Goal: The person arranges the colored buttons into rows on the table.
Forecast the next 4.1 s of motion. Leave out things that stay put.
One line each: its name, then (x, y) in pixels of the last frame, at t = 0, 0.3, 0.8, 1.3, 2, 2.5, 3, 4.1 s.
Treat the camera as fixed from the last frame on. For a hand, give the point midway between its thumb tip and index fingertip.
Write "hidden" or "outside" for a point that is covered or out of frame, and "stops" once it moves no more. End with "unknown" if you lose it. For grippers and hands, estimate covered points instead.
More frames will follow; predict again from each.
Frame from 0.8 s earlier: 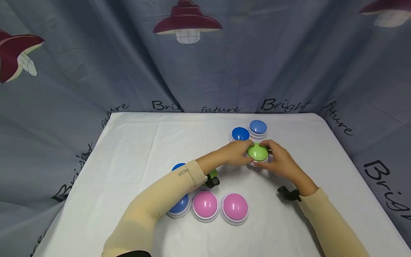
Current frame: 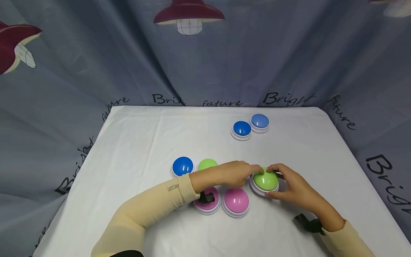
green button: (265, 182) (265, 188) (266, 197) (266, 203) stops
left hand: (258, 176) (258, 181) (259, 189) (259, 193) (260, 193) (253, 171) (245, 145) (242, 126)
right hand: (271, 183) (272, 190) (273, 201) (273, 207) (272, 206) (266, 172) (262, 146) (250, 131)

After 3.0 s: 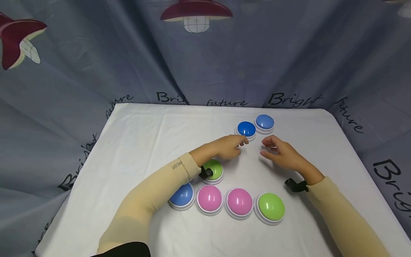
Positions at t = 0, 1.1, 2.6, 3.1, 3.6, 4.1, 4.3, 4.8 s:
dark blue button: (246, 130) (247, 131) (242, 156) (243, 164) (242, 172) stops
left hand: (249, 146) (247, 126) (242, 147) (243, 155) (241, 160) stops
right hand: (267, 148) (255, 132) (250, 159) (252, 167) (250, 175) (247, 177) stops

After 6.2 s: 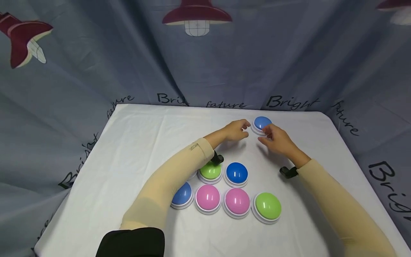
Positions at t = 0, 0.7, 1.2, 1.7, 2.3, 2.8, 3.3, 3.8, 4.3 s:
light blue button: (262, 125) (262, 125) (262, 126) (261, 130) (265, 142) (265, 158) (263, 169) (263, 174) (263, 177)
left hand: (254, 130) (261, 124) (260, 125) (257, 130) (256, 141) (256, 156) (253, 166) (253, 170) (254, 171)
right hand: (267, 135) (273, 127) (270, 127) (269, 132) (272, 145) (274, 162) (272, 172) (272, 177) (273, 180)

